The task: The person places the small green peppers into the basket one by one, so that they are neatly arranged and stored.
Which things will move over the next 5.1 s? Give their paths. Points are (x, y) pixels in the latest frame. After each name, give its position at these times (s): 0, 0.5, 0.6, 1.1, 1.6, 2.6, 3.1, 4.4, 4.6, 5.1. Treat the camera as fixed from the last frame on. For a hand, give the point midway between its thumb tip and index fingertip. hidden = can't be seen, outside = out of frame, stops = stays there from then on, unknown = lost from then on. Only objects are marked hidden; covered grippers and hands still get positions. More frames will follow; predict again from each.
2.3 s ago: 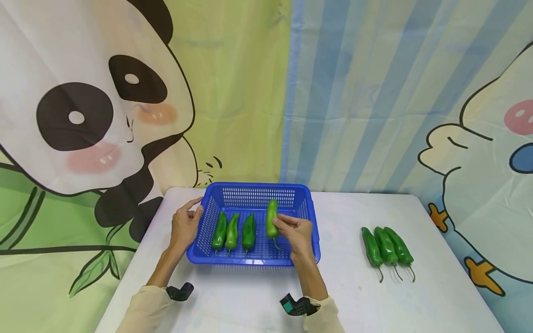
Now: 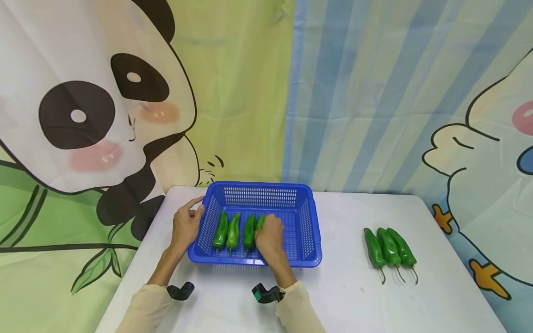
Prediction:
right hand: (258, 232) (258, 233) (259, 233) (258, 232) (261, 229) (288, 215) (311, 214) (361, 229) (365, 232) (367, 238)

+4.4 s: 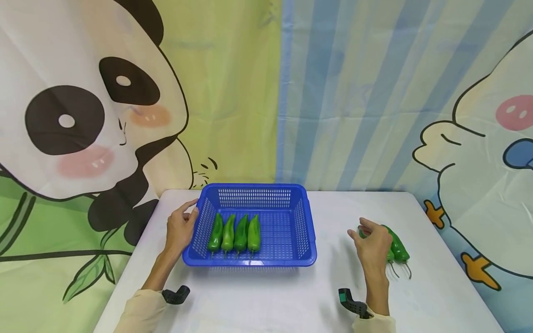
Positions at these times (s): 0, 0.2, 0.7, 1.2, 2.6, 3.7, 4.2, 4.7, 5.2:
plump dark green pepper: (362, 234) (362, 234) (365, 237) (364, 236) (360, 236) (346, 235) (343, 231) (339, 229) (333, 225)
right hand: (355, 227) (359, 230) (361, 235) (364, 237) (365, 237) (351, 227) (349, 225) (346, 223) (341, 220)

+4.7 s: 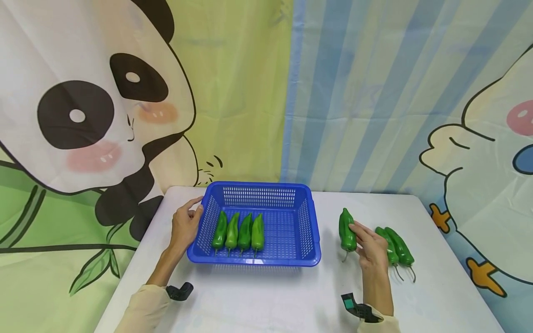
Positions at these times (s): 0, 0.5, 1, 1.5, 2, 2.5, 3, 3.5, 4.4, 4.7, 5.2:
plump dark green pepper: (347, 230) (343, 227) (340, 227) (336, 226) (333, 224) (328, 223) (322, 222) (315, 218) (303, 218) (301, 217) (296, 216)
right hand: (350, 224) (346, 222) (343, 221) (338, 217) (335, 216) (329, 215) (326, 214) (318, 211) (307, 210) (304, 210) (301, 209)

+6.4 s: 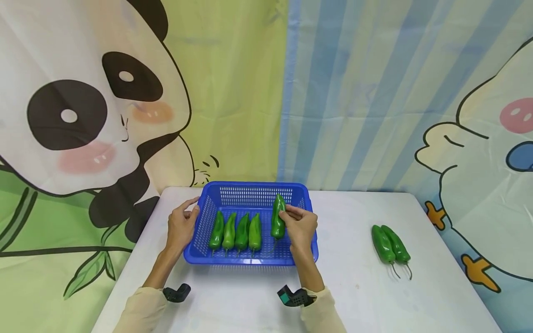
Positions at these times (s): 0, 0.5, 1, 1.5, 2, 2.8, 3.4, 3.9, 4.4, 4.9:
plump dark green pepper: (278, 217) (271, 223) (269, 224) (267, 222) (266, 225) (264, 227) (264, 227) (266, 229) (267, 232) (269, 233)
right hand: (281, 210) (272, 215) (272, 216) (271, 219) (270, 218) (268, 223) (268, 225) (271, 224) (272, 222) (273, 220)

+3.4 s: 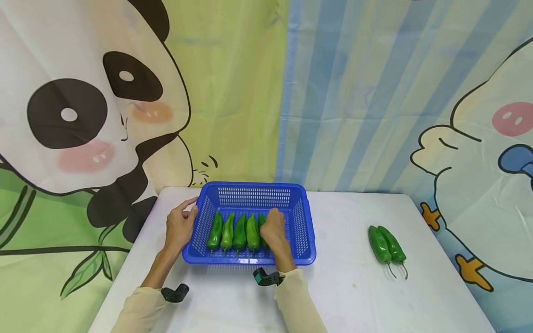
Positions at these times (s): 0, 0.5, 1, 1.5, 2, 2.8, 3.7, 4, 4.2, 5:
right hand: (266, 225) (269, 224) (270, 223) (271, 220) (278, 209) (299, 206) (329, 211) (339, 215) (344, 217) (365, 232)

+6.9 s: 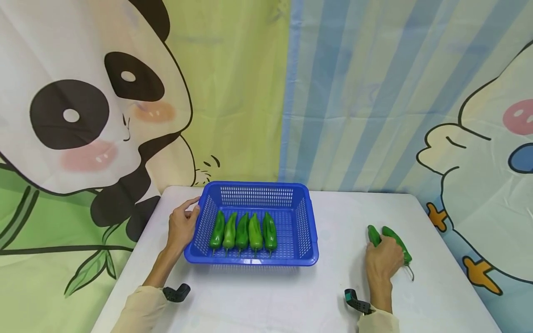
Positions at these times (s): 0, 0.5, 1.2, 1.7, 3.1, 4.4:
tapered dark green pepper: (375, 237) (373, 235) (364, 238) (356, 237) (350, 229) (347, 228)
right hand: (378, 241) (378, 239) (368, 238) (359, 237) (354, 229) (352, 228)

